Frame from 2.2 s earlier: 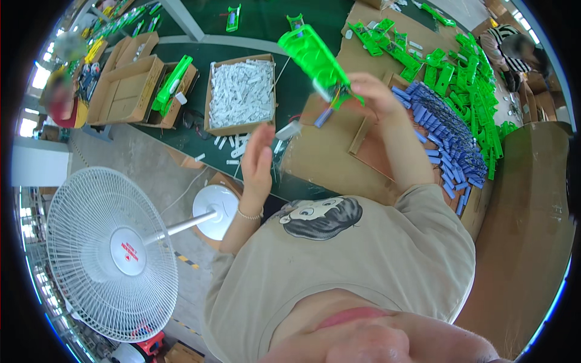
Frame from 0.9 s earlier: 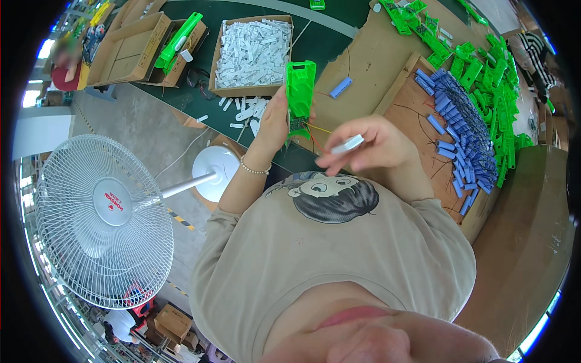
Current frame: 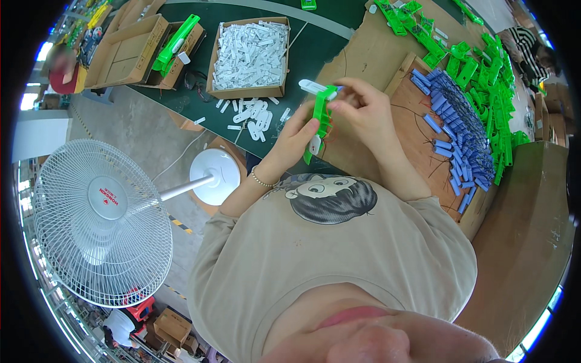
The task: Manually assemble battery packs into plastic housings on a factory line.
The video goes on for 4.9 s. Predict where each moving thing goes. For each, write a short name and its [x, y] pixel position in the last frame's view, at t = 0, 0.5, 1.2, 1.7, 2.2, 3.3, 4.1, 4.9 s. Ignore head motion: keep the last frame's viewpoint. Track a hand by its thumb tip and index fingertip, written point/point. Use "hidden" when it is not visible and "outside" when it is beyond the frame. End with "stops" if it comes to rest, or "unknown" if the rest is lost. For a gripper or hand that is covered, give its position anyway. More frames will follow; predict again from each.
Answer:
green plastic housing: [320, 120] [320, 142] [315, 156] [314, 151] [314, 151] [289, 101] [290, 115] [288, 112]
blue battery with wires: [336, 88] [336, 88] [336, 88] [336, 88] [336, 88] [336, 88] [336, 88] [312, 100]
left hand: [320, 121]/[327, 105] [310, 126]/[311, 109] [320, 146]/[323, 106] [293, 149]/[302, 89] [314, 153]/[313, 100] [295, 124]/[288, 101] stops
right hand: [332, 104]/[336, 91] [329, 120]/[321, 103] [322, 132]/[308, 118] unknown

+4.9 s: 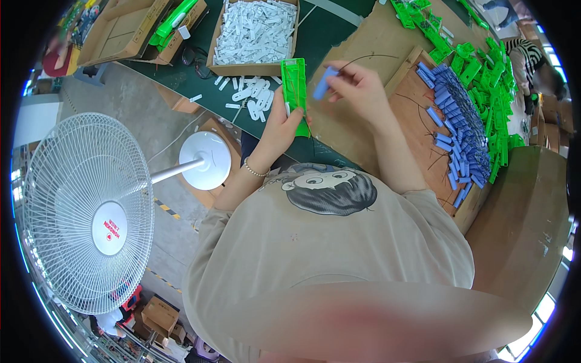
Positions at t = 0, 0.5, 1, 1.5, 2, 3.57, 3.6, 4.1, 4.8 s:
green plastic housing: [295, 94] [301, 84] [299, 89] [226, 112] [212, 107] [303, 86] [304, 89] outside outside
green plastic housing: hidden hidden [432, 39] [432, 39] [432, 39] [432, 39] [432, 39] [432, 39] [393, 22]
blue battery with wires: [324, 83] [308, 88] [293, 91] [236, 104] [223, 99] [307, 79] [308, 81] outside outside
small white plastic clip: hidden hidden hidden hidden [280, 31] [306, 71] [307, 73] hidden hidden
left hand: [302, 110]/[298, 86] [305, 110]/[301, 82] [293, 109]/[296, 90] [254, 113]/[255, 103] [251, 110]/[250, 100] [312, 108]/[311, 92] [312, 110]/[312, 94] [309, 129]/[306, 102] [308, 128]/[303, 102]
right hand: [331, 78]/[328, 70] [311, 87]/[311, 78] [290, 89]/[291, 67] [279, 25]/[278, 21] [282, 34]/[281, 30] [320, 72]/[328, 77] [319, 72]/[327, 77] outside/[341, 0] [411, 42]/[415, 33]

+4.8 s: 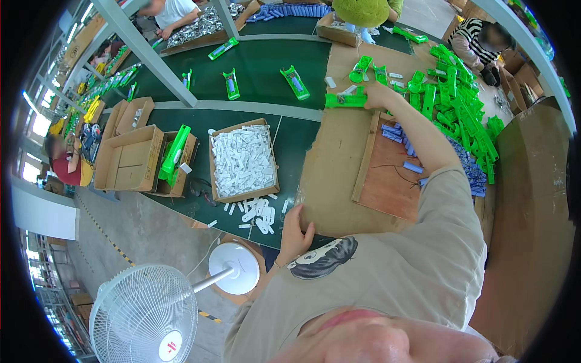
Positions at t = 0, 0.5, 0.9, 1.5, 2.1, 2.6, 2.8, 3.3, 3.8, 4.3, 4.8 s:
green plastic housing: [348, 99] [358, 141] [341, 162] [303, 159] [265, 168] [271, 167] [273, 166] [321, 176] [336, 184] [338, 212] [345, 224]
left hand: [313, 225]/[301, 206] [307, 214]/[302, 199] [326, 162]/[320, 136] [294, 164]/[298, 137] [282, 172]/[259, 148] [281, 175]/[268, 153] [280, 174]/[272, 155] [311, 190]/[310, 170] [328, 206]/[325, 179] [320, 194]/[307, 168] [319, 211]/[315, 201]
right hand: [370, 106]/[370, 95] [372, 125]/[364, 120] [357, 137]/[339, 132] [330, 215]/[309, 187] [338, 188]/[324, 176] [349, 177]/[342, 170] [358, 177]/[349, 166] [363, 173]/[353, 162] [353, 165]/[354, 159] [335, 187]/[329, 172] [337, 201]/[324, 189]

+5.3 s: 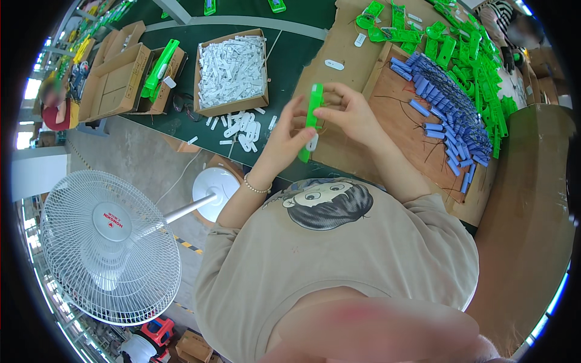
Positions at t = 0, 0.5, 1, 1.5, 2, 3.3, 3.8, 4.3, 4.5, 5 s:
green plastic housing: [311, 121] [297, 102] [303, 100] [308, 109] [308, 102] [227, 157] [220, 164] [189, 138] [204, 129] [236, 121]
blue battery with wires: [401, 72] [401, 72] [401, 72] [398, 69] [320, 98] [229, 147] [221, 154] [195, 131] [207, 123] [240, 117]
small white plastic clip: hidden hidden hidden hidden hidden hidden [235, 62] [260, 124] [275, 125] [288, 95]
left hand: [313, 127]/[303, 99] [297, 116]/[298, 100] [305, 119]/[301, 103] [305, 119]/[307, 101] [312, 123]/[301, 90] [258, 152]/[251, 133] [250, 154]/[242, 138] [253, 126]/[236, 107] [265, 123]/[251, 107] [279, 126]/[269, 109]
right hand: [318, 113]/[310, 96] [315, 113]/[316, 110] [308, 132]/[313, 130] [403, 72]/[404, 72] [322, 108]/[323, 89] [251, 65]/[244, 60] [239, 66]/[234, 62] [266, 123]/[264, 114] [274, 123]/[276, 119] [293, 108]/[297, 111]

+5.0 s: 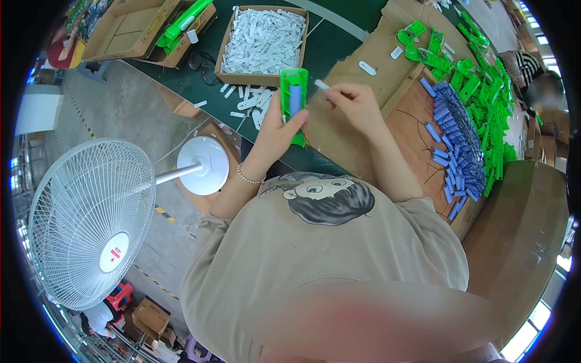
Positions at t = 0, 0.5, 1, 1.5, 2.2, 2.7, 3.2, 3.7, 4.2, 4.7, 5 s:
green plastic housing: [294, 103] [313, 116] [320, 133] outside [402, 8] stops
green plastic housing: [411, 32] [411, 32] [411, 32] [411, 32] [411, 32] [408, 16] [335, 77] [312, 63] [286, 52] [287, 57] [299, 53]
blue battery with wires: [295, 100] [318, 112] [331, 122] outside [389, 0] stops
small white plastic clip: [322, 85] [319, 90] [320, 102] hidden hidden hidden hidden hidden hidden hidden hidden
left hand: [306, 115]/[299, 93] [316, 127]/[311, 103] [318, 139]/[323, 117] [305, 140]/[305, 120] [302, 135]/[304, 122] [301, 134]/[303, 123] [320, 76]/[333, 65] [293, 58]/[316, 43] [281, 57]/[291, 42] [274, 57]/[284, 34] [298, 67]/[303, 54]
right hand: [325, 99]/[327, 103] [325, 96]/[329, 106] [325, 99]/[327, 103] [352, 8]/[345, 11] [419, 37]/[415, 27] [415, 30]/[403, 17] [349, 103]/[338, 104] [311, 138]/[304, 110] [348, 108]/[338, 112] [317, 131]/[308, 120] [361, 115]/[358, 112]

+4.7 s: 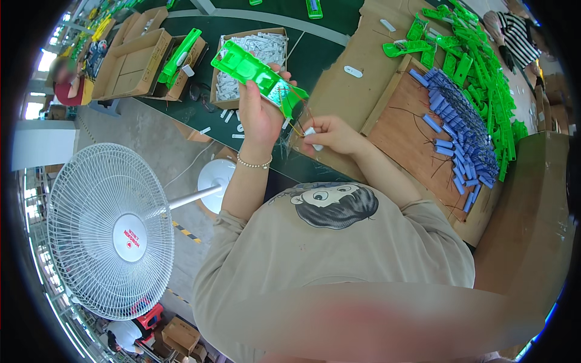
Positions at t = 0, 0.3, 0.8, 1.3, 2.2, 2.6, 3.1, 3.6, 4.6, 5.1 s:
green plastic housing: [259, 78] [272, 72] [324, 117] [333, 114] [327, 151] [321, 109] [315, 110] [312, 113] [321, 107] [282, 131]
blue battery with wires: [418, 77] [418, 77] [418, 77] [418, 77] [418, 77] [418, 77] [418, 77] [418, 75] [329, 110] [282, 125]
left hand: [248, 80]/[256, 57] [275, 85]/[279, 71] [314, 106]/[332, 110] [326, 119]/[336, 107] [327, 138]/[325, 105] [325, 130]/[322, 102] [317, 123]/[316, 104] [315, 125]/[319, 112] [324, 129]/[319, 102] [289, 138]/[290, 125]
right hand: [309, 141]/[300, 132] [347, 119]/[345, 116] [342, 101]/[341, 93] [341, 103]/[342, 89] [339, 118]/[321, 111] [332, 109]/[331, 98] [319, 134]/[327, 135] [419, 73]/[419, 71] [330, 109]/[336, 100] [283, 121]/[277, 98]

